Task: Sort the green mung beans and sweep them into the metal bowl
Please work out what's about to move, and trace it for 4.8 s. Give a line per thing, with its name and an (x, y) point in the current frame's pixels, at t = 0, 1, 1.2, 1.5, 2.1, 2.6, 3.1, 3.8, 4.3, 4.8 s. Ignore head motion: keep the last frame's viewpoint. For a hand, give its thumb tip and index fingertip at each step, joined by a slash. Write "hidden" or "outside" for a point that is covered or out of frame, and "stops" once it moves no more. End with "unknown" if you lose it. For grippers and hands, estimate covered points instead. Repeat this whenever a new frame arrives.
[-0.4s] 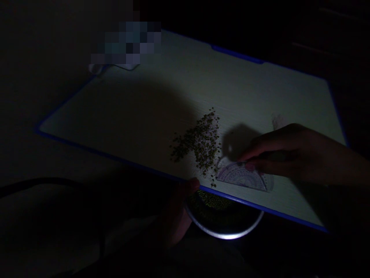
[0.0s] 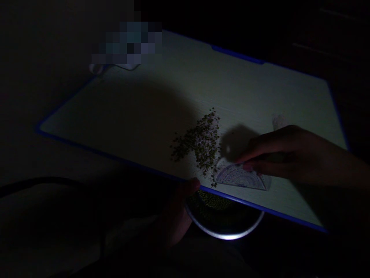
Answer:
clear plastic protractor: (241, 177) (240, 182) (240, 180) (242, 184) (242, 179) (236, 179) (237, 185) (251, 166) stops
right hand: (246, 172)/(234, 167) (242, 176)/(230, 172) (246, 176)/(233, 172) (247, 179)/(236, 177) (247, 172)/(235, 167) (241, 175)/(230, 170) (244, 182)/(231, 177) (256, 158)/(246, 157) (255, 161)/(244, 158) (256, 162)/(246, 158)

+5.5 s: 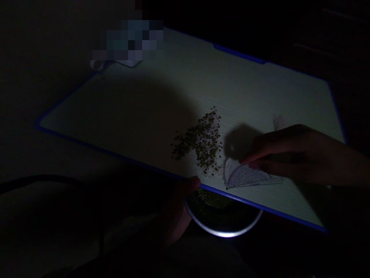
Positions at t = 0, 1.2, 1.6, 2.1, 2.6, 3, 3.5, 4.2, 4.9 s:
clear plastic protractor: (249, 176) (254, 183) (253, 185) (251, 178) (252, 158) (238, 154) (253, 169) (251, 180) (246, 189)
left hand: (197, 179)/(205, 175) (198, 179)/(204, 176) (197, 178)/(204, 173) (198, 179)/(207, 177) (199, 180)/(206, 164) (196, 177)/(207, 169) (197, 179)/(206, 165) (198, 179)/(208, 172) (198, 177)/(208, 174)
right hand: (254, 171)/(242, 168) (262, 180)/(248, 178) (260, 179)/(246, 179) (259, 170)/(246, 165) (260, 149)/(250, 145) (247, 145)/(237, 141) (264, 163)/(250, 159) (260, 176)/(244, 171) (253, 187)/(235, 183)

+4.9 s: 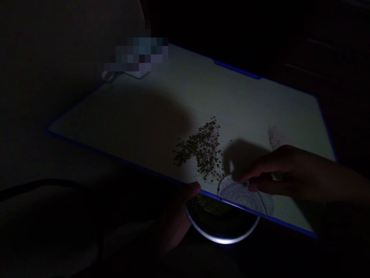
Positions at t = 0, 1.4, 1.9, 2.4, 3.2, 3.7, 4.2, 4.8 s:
clear plastic protractor: (243, 196) (241, 172) (249, 180) (244, 186) (242, 186) (240, 187) (240, 184) (235, 187)
right hand: (249, 193)/(233, 190) (248, 166)/(236, 161) (257, 175)/(244, 172) (254, 183)/(240, 179) (253, 182)/(239, 178) (246, 182)/(232, 179) (250, 179)/(235, 174) (243, 185)/(229, 181)

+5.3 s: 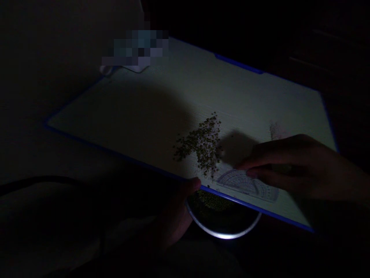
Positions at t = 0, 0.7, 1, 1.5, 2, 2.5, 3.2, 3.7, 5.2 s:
clear plastic protractor: (238, 181) (232, 183) (241, 172) (254, 167) (251, 170) (249, 177) (249, 188) (250, 189) (247, 189)
metal bowl: (223, 211) (224, 211) (224, 211) (223, 212) (223, 212) (222, 212) (223, 211) (223, 211) (210, 209)
left hand: (197, 182)/(208, 177) (199, 180)/(212, 177) (198, 181)/(209, 178) (198, 181)/(206, 174) (198, 182)/(205, 175) (197, 181)/(205, 175) (195, 180)/(205, 174) (196, 180)/(206, 173) (192, 178)/(197, 173)
right hand: (249, 180)/(234, 177) (239, 181)/(226, 178) (254, 170)/(242, 167) (266, 162)/(254, 160) (263, 164)/(251, 162) (260, 173)/(247, 172) (259, 182)/(244, 183) (257, 183)/(244, 185) (265, 195)/(248, 187)

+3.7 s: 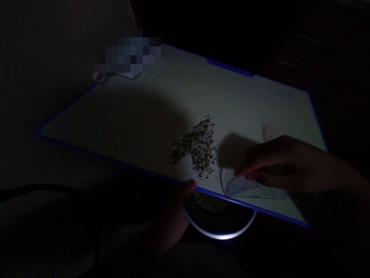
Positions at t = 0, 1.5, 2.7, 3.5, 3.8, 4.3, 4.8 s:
clear plastic protractor: (243, 188) (241, 188) (233, 171) (270, 149) (247, 133) (236, 165) (237, 156)
metal bowl: (219, 212) (207, 210) (199, 209) (198, 208) (198, 207) (199, 209) (200, 215)
left hand: (192, 182)/(202, 174) (188, 180)/(193, 175) (183, 183)/(186, 169) (179, 185)/(186, 172) (177, 183)/(185, 170) (181, 184)/(186, 175) (181, 184)/(180, 168)
right hand: (249, 181)/(238, 184) (258, 193)/(242, 186) (248, 168)/(238, 168) (286, 151)/(275, 148) (265, 132)/(253, 126) (254, 164)/(241, 161) (251, 158)/(245, 150)

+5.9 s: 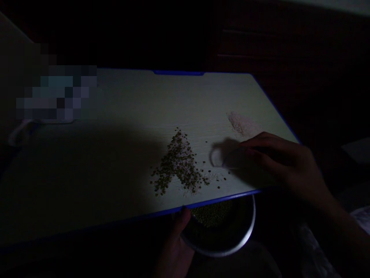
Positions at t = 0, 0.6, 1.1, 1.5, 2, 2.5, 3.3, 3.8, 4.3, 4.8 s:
clear plastic protractor: (234, 158) (233, 172) (233, 180) (228, 175) (224, 191) (225, 159) (235, 171) (228, 178) (224, 182) (228, 186)
left hand: (186, 207)/(185, 189) (186, 204)/(188, 188) (188, 202)/(188, 187) (189, 201)/(189, 187) stops
right hand: (249, 155)/(240, 152) (247, 168)/(238, 165) (247, 177)/(240, 174) (242, 171)/(234, 167) (238, 186)/(228, 184) (239, 158)/(232, 154) (249, 169)/(242, 166) (241, 173)/(233, 172) (239, 177)/(230, 175) (246, 184)/(240, 180)

